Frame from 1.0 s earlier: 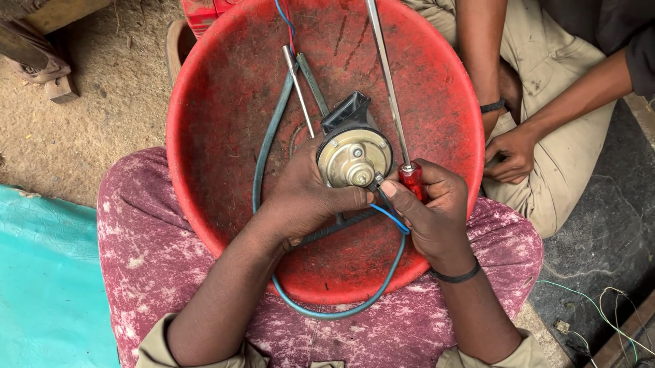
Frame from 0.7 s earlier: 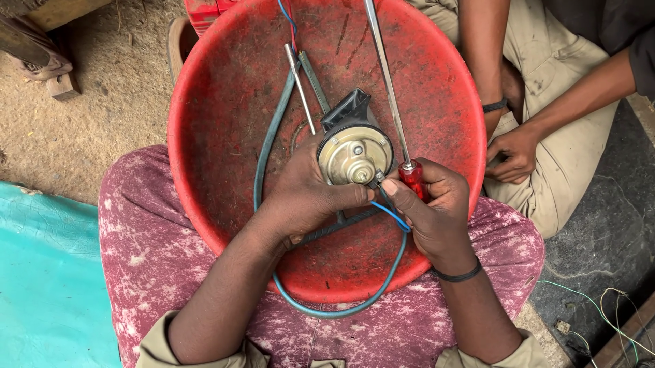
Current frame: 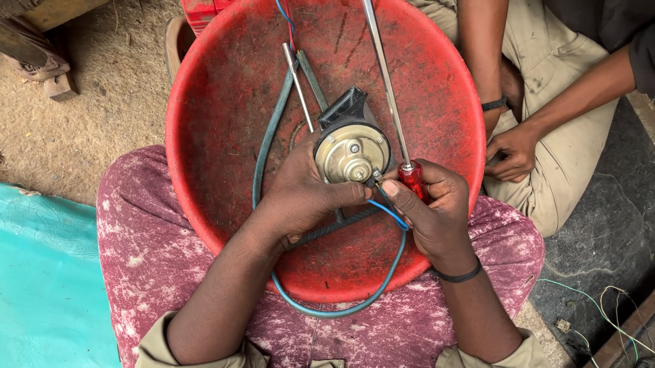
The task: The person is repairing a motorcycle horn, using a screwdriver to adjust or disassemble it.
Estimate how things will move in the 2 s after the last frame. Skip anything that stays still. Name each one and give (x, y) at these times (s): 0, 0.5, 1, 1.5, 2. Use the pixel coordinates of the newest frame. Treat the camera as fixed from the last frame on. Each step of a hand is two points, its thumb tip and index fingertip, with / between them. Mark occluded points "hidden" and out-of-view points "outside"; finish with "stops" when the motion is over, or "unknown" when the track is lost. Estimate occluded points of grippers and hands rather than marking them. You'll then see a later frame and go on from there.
brass and black motorcycle horn: (351, 144) (354, 147) (277, 100) (236, 90) (235, 90)
long red-handled screwdriver: (393, 107) (390, 107) (425, 138) (368, 191) (368, 186)
left hand: (374, 192)/(369, 144) (373, 197)/(371, 144) (310, 147)/(283, 81) (278, 132)/(226, 66) (279, 129)/(218, 54)
right hand: (389, 185)/(388, 184) (388, 186)/(389, 185) (428, 207)/(441, 176) (397, 228)/(411, 196) (397, 225)/(411, 193)

